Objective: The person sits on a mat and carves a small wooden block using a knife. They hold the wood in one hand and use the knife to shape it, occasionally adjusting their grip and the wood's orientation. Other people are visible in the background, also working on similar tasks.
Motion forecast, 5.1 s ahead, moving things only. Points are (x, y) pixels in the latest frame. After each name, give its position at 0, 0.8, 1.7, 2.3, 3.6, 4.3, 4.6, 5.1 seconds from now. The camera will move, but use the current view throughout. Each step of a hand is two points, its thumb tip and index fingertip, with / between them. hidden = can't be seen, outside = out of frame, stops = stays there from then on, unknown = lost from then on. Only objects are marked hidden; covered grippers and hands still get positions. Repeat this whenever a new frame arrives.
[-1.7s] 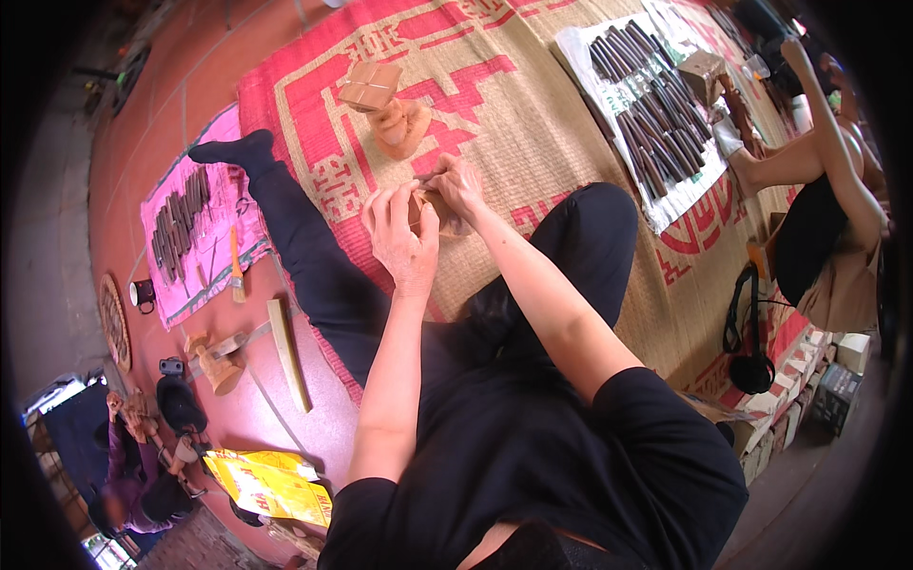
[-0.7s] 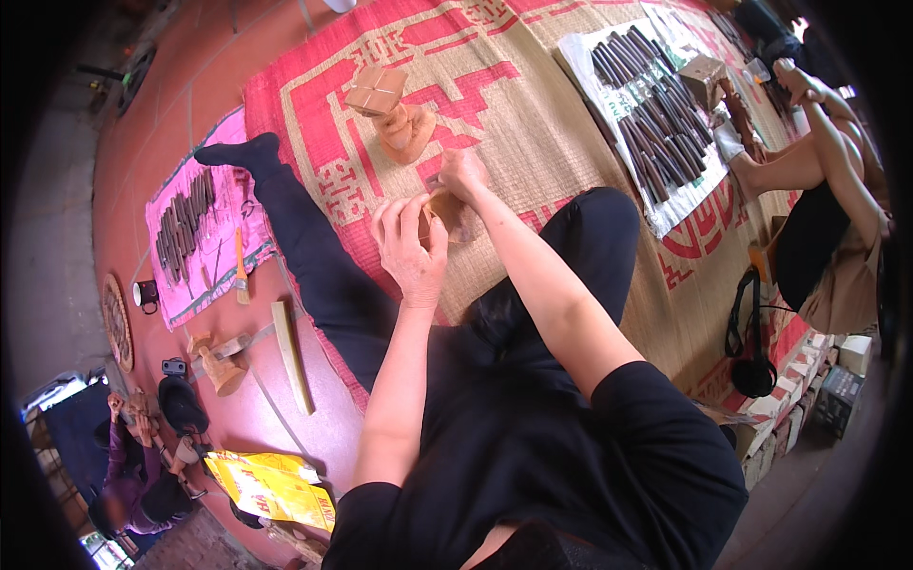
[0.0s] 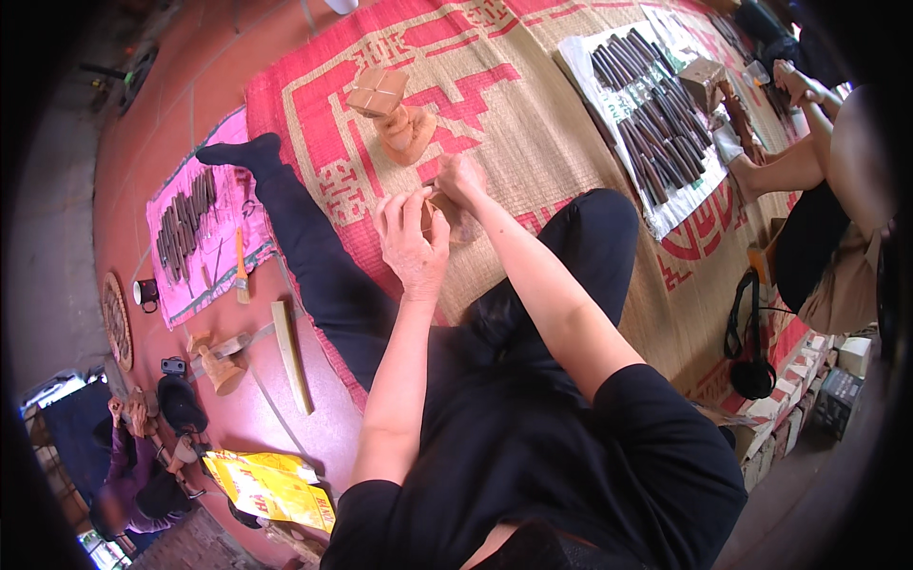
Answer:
carved wooden figurine with block base: (444, 218) (446, 214) (446, 213) (448, 217) (411, 214) (416, 214) (427, 214) (427, 210)
small dark carving knife: (435, 187) (433, 185) (446, 177) (449, 183) (475, 189) stops
left hand: (436, 216)/(427, 194) (435, 212)/(426, 190) (439, 207)/(430, 184) (433, 205)/(424, 182) (363, 207)/(358, 193) (380, 209)/(368, 193) (404, 211)/(384, 192) (407, 203)/(381, 181)
right hand: (436, 179)/(440, 174) (439, 174)/(441, 175) (440, 183)/(451, 181) (443, 185)/(451, 181) (474, 192)/(481, 189) stops

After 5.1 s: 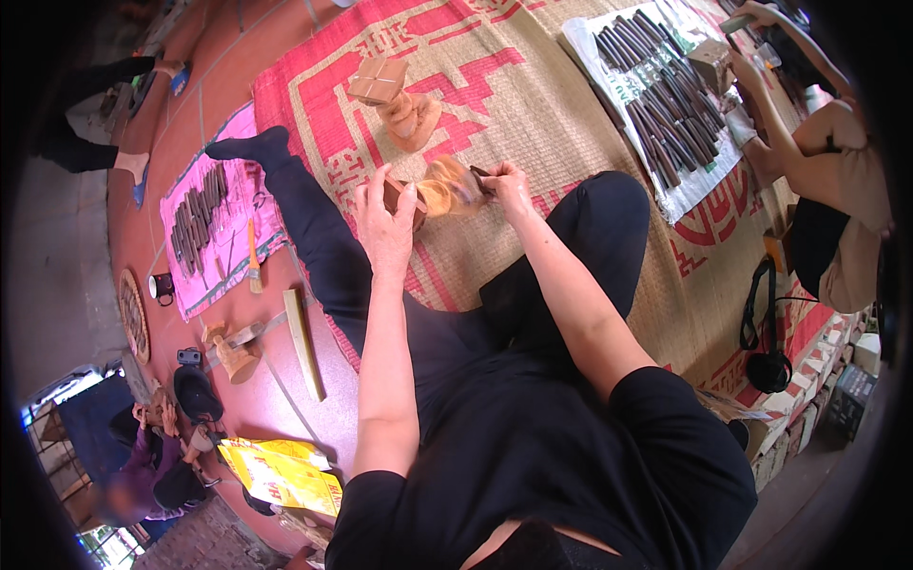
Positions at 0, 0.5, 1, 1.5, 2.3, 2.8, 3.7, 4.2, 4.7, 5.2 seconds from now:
small dark carving knife: (482, 174) (492, 165) (460, 165) (462, 160) (445, 169) (452, 163) (454, 163) (451, 164) (447, 181) (449, 173)
left hand: (411, 189)/(386, 167) (419, 169)/(397, 162) (416, 188)/(405, 199) (415, 194)/(408, 203) (418, 194)/(411, 201) (424, 193)/(414, 202) stops
right hand: (482, 178)/(490, 175) (489, 170)/(490, 164) (460, 169)/(465, 163) (458, 160)/(468, 160) (445, 175)/(455, 169) (445, 171)/(459, 168) (448, 171)/(460, 168) (451, 173)/(459, 170) (445, 174)/(453, 170) (443, 179)/(456, 172)

